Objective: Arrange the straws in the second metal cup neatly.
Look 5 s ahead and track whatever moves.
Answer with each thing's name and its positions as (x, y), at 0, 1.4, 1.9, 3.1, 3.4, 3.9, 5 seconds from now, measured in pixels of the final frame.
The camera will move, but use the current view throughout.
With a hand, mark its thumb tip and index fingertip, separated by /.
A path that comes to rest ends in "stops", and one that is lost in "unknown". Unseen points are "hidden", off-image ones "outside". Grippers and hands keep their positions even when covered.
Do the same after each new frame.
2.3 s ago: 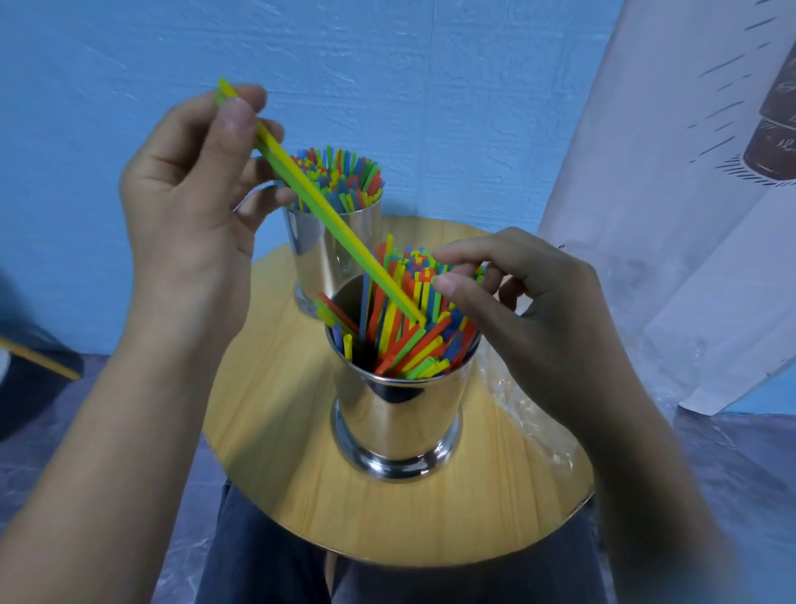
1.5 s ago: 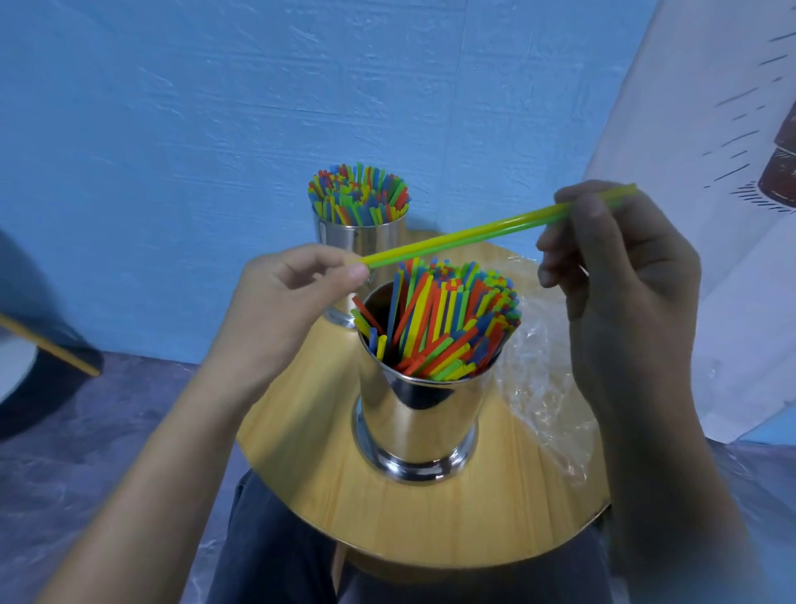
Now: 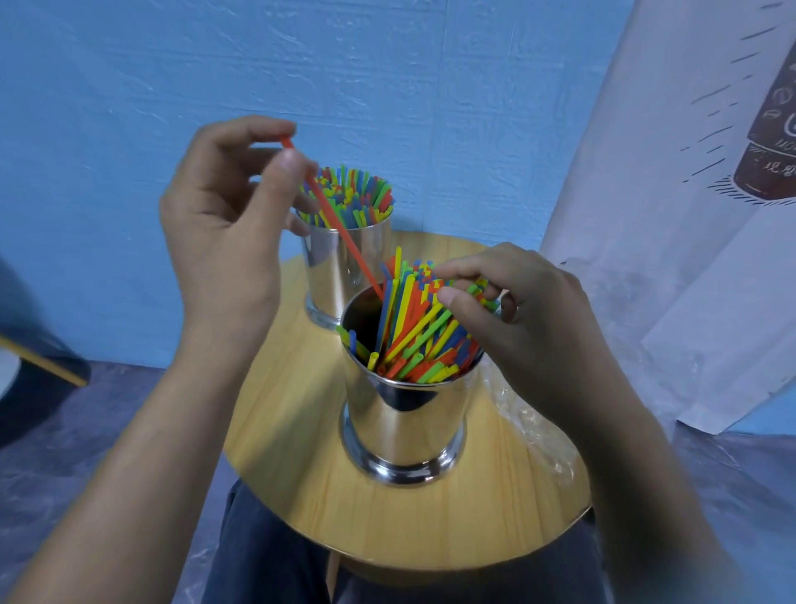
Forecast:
red straw: (335, 220) (476, 272) hidden hidden hidden hidden hidden
yellow straw: (397, 274) (399, 269) (359, 214) (502, 272) hidden hidden hidden
red and blue straw pair: hidden hidden hidden hidden hidden (426, 268) (397, 285)
left hand: (288, 154)/(284, 133) (391, 250)/(402, 239) (322, 162)/(326, 155) (391, 259)/(406, 253) (405, 255)/(411, 253) (427, 259)/(426, 262) (401, 246)/(401, 252)
right hand: (450, 286)/(434, 273) (534, 221)/(534, 205) (447, 280)/(429, 295) (516, 249)/(512, 259) (467, 281)/(470, 268) (473, 282)/(459, 284) (457, 284)/(442, 287)

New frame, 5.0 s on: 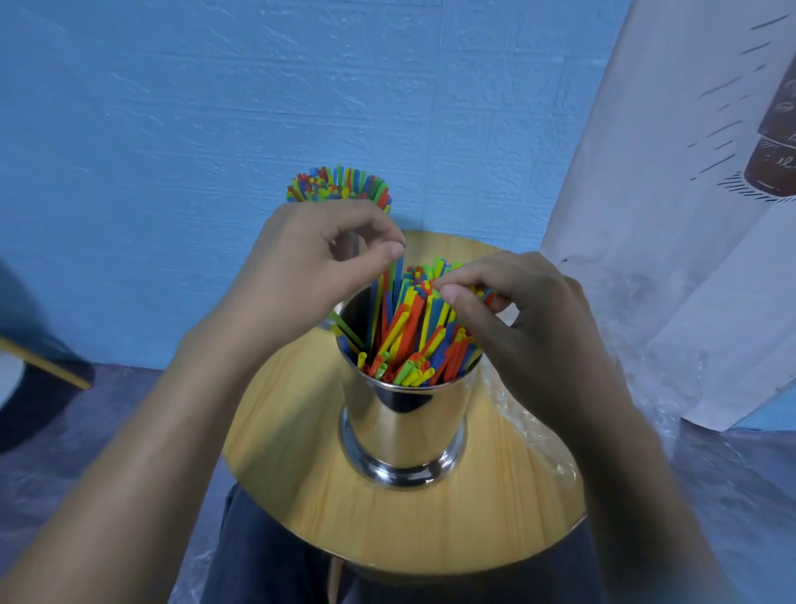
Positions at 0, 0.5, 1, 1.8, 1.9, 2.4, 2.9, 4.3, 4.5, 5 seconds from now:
red and blue straw pair: (393, 286) (406, 276) (412, 271) (353, 202) (377, 208) (486, 242) (439, 303) (421, 324) stops
red and blue straw pair: hidden hidden hidden (379, 291) (379, 291) (379, 291) (379, 288) (349, 238) (353, 237) (338, 218)
left hand: (396, 247)/(396, 253) (413, 216)/(424, 213) (422, 224)/(431, 222) (282, 147)/(292, 144) (293, 169)/(300, 172) (359, 220)/(371, 228) (386, 292)/(387, 283) (314, 177)/(318, 167) (323, 178)/(327, 168) (270, 174)/(269, 172)
right hand: (453, 285)/(438, 288) (423, 279)/(423, 264) (411, 281)/(415, 293) (445, 269)/(423, 256) (468, 249)/(455, 234) (577, 211)/(545, 223) (464, 260)/(466, 257) (445, 281)/(420, 256) (448, 276)/(412, 252) (435, 287)/(424, 284)

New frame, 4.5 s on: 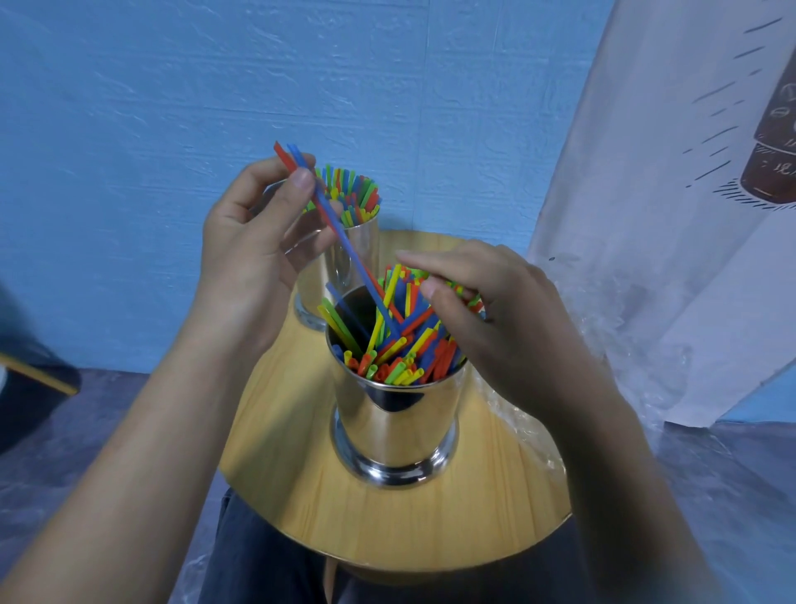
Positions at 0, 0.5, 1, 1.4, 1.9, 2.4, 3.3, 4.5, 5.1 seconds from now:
shiny metal cup: (396, 417) (396, 417) (396, 417) (396, 417) (396, 417) (396, 440) stops
red and blue straw pair: (341, 237) (325, 218) (360, 225) (425, 224) (453, 250) (402, 310) hidden hidden hidden
red and yellow straw pair: hidden hidden hidden hidden hidden hidden hidden (414, 314) (400, 242)
left hand: (310, 178)/(314, 168) (257, 174)/(255, 173) (284, 199)/(283, 206) (330, 228)/(338, 237) (327, 286)/(354, 273) (342, 320)/(355, 302) (389, 281)/(398, 280) (410, 293)/(409, 293) (389, 136)/(391, 145)
right hand: (436, 275)/(401, 252) (424, 287)/(414, 284) (455, 258)/(440, 246) (479, 229)/(472, 209) (503, 203)/(483, 221) (432, 257)/(419, 272) (467, 270)/(450, 281) (460, 277)/(446, 290) (420, 274)/(415, 271)

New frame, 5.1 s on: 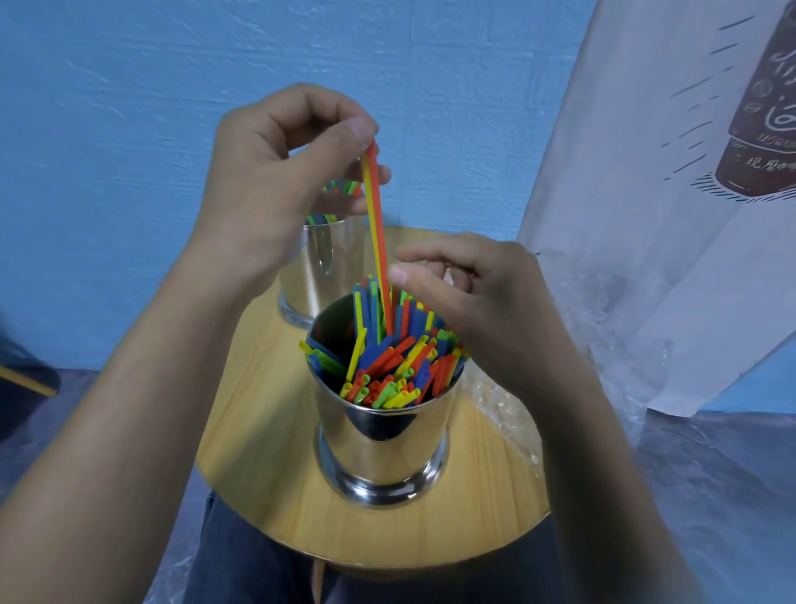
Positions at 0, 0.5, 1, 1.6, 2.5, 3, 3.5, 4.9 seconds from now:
shiny metal cup: (382, 440) (382, 440) (382, 440) (382, 440) (380, 404) (385, 437) stops
large bundle of multicolored straws: (397, 351) (397, 351) (397, 351) (397, 351) (386, 309) (392, 332) (388, 335) (396, 341)
red and yellow straw pair: (378, 237) (388, 230) (363, 211) (500, 254) (403, 293) hidden hidden hidden
left hand: (364, 127)/(366, 137) (393, 186)/(403, 180) (290, 190)/(303, 197) (349, 259)/(367, 235) (325, 278)/(358, 269) (372, 327)/(378, 277) (366, 321)/(369, 303) (235, 184)/(229, 172)
right hand: (398, 269)/(395, 266) (385, 268)/(396, 284) (465, 230)/(456, 213) (566, 214)/(537, 234) (460, 260)/(435, 242) (444, 272)/(410, 267) (440, 277)/(409, 270) (431, 280)/(407, 278)

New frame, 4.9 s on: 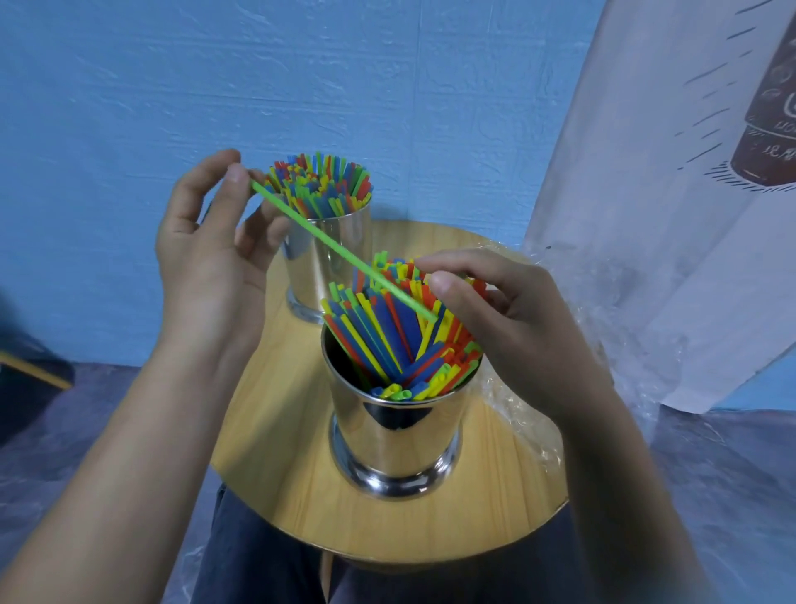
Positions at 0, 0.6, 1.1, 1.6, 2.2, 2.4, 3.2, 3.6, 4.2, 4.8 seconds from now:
green straw: (345, 252) (481, 242) (490, 267) (440, 315) hidden hidden hidden hidden hidden hidden
yellow straw: hidden hidden hidden (382, 330) (347, 242) (353, 233) (498, 260) (501, 271) hidden hidden
left hand: (245, 177)/(238, 164) (353, 268)/(351, 262) (365, 311)/(376, 305) (387, 306)/(374, 309) (257, 167)/(260, 176) (238, 180)/(245, 190) (399, 290)/(409, 260) (399, 284)/(408, 267) (409, 289)/(418, 278) (421, 294)/(414, 284)
right hand: (442, 274)/(417, 272) (530, 220)/(511, 227) (519, 231)/(518, 214) (459, 270)/(441, 273) (442, 286)/(430, 285) (445, 280)/(428, 282) (589, 208)/(562, 214) (539, 229)/(517, 229) (454, 290)/(440, 300) (458, 289)/(440, 292)

